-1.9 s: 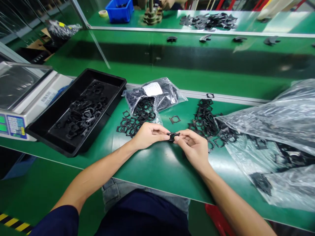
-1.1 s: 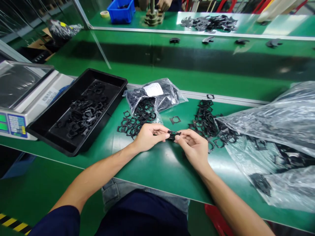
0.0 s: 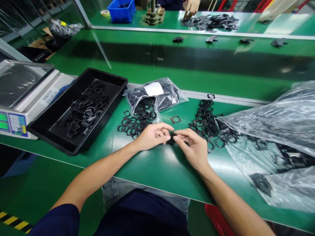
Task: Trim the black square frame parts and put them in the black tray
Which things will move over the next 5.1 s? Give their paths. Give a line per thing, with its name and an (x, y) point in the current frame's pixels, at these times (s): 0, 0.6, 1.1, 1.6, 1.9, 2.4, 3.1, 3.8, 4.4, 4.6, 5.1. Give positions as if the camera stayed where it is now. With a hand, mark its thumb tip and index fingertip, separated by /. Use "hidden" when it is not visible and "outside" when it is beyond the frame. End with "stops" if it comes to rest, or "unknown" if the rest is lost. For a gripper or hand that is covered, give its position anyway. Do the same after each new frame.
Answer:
left hand: (172, 138)/(173, 132) (173, 135)/(170, 130) (173, 134)/(168, 132) (172, 133)/(168, 132) (172, 133)/(168, 132) (171, 135)/(170, 133) (172, 135)/(171, 137) (171, 139)/(168, 138) (173, 139)/(171, 134) (172, 142)/(171, 137) (172, 135)/(170, 132)
right hand: (173, 135)/(172, 132) (173, 135)/(173, 137) (171, 136)/(170, 138) (172, 138)/(171, 141) (172, 136)/(170, 141) (174, 136)/(172, 140) (173, 136)/(172, 142) (172, 137)/(172, 143) (173, 136)/(172, 142) (172, 136)/(171, 140) (173, 135)/(172, 136)

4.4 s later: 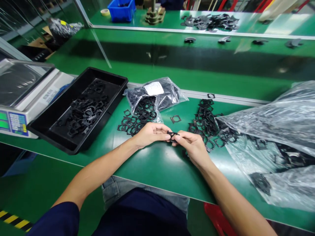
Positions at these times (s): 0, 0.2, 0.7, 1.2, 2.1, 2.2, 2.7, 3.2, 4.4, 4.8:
black square frame part: (172, 136) (172, 137) (172, 134) (170, 134) (166, 120) (160, 116) (90, 103) hidden hidden hidden
left hand: (173, 138)/(171, 133) (173, 141)/(171, 136) (172, 134)/(170, 131) (172, 135)/(166, 131) (164, 119)/(164, 117) (158, 114)/(159, 112) (93, 104)/(94, 98) (150, 122)/(150, 123) (175, 136)/(178, 132) (175, 135)/(178, 129)
right hand: (173, 135)/(172, 141) (172, 134)/(171, 139) (173, 134)/(172, 135) (172, 138)/(173, 133) (171, 136)/(170, 130) (171, 137)/(169, 131) (173, 132)/(172, 134) (178, 132)/(169, 126) (178, 130)/(178, 128) (179, 128)/(176, 131)

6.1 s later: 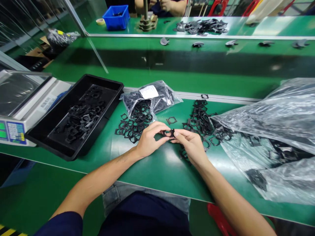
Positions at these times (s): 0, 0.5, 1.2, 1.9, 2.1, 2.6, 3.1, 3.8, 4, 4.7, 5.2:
left hand: (170, 135)/(171, 131) (170, 137)/(172, 131) (167, 131)/(166, 131) (167, 132)/(168, 132) (167, 131)/(166, 131) (169, 133)/(166, 132) (169, 132)/(165, 131) (171, 136)/(169, 134) (170, 140)/(169, 136) (171, 135)/(170, 131) (170, 131)/(165, 128)
right hand: (173, 130)/(168, 132) (170, 136)/(172, 133) (173, 133)/(171, 131) (175, 130)/(174, 129) (173, 135)/(174, 132) (173, 135)/(175, 137) (171, 134)/(175, 135) (173, 134)/(177, 135) (172, 134)/(176, 134) (170, 135)/(169, 133) (167, 137)/(168, 135)

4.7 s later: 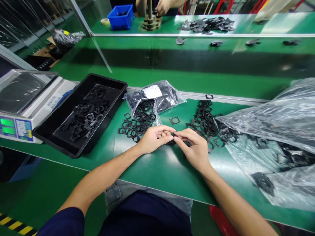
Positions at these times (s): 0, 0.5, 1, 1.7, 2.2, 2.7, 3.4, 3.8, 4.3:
right hand: (174, 136)/(173, 134) (171, 138)/(172, 136) (174, 136)/(172, 137) (175, 137)/(173, 142) (175, 134)/(172, 139) (174, 134)/(173, 138) (175, 133)/(175, 134) (175, 134)/(176, 132) (175, 136)/(177, 134)

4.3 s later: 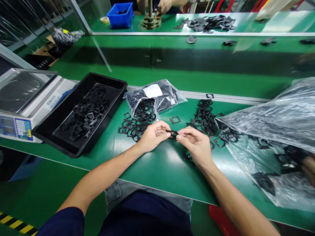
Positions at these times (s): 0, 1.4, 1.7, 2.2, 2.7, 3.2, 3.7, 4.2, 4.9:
black square frame part: (175, 120) (173, 132) (167, 139) (167, 143) (175, 136) (177, 133) (177, 133) (176, 135) (175, 135)
left hand: (174, 133)/(169, 130) (104, 110)/(104, 107) (114, 120)/(115, 118) (165, 139)/(167, 136) (149, 134)/(149, 134) (167, 133)/(166, 131) (174, 136)/(179, 130) (174, 138)/(179, 130) (170, 132)/(167, 133)
right hand: (175, 135)/(177, 134) (174, 133)/(168, 132) (169, 138)/(165, 139) (169, 148)/(168, 139) (176, 133)/(177, 133) (179, 131)/(179, 132) (179, 132)/(177, 135) (177, 133)/(176, 135) (175, 135)/(176, 138)

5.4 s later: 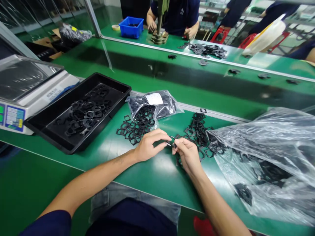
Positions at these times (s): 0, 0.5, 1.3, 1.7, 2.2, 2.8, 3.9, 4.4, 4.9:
left hand: (166, 141)/(170, 140) (167, 139)/(167, 139) (169, 140)/(165, 139) (169, 142)/(166, 139) (170, 143)/(167, 141) (169, 148)/(167, 144) (167, 141)/(165, 139) (168, 142)/(166, 140) (169, 140)/(165, 138)
right hand: (174, 138)/(176, 148) (171, 144)/(172, 144) (169, 143)/(174, 143) (170, 142)/(175, 144) (171, 142)/(176, 145) (170, 142)/(175, 143) (170, 140)/(174, 142) (166, 145)/(169, 138) (168, 143)/(167, 144)

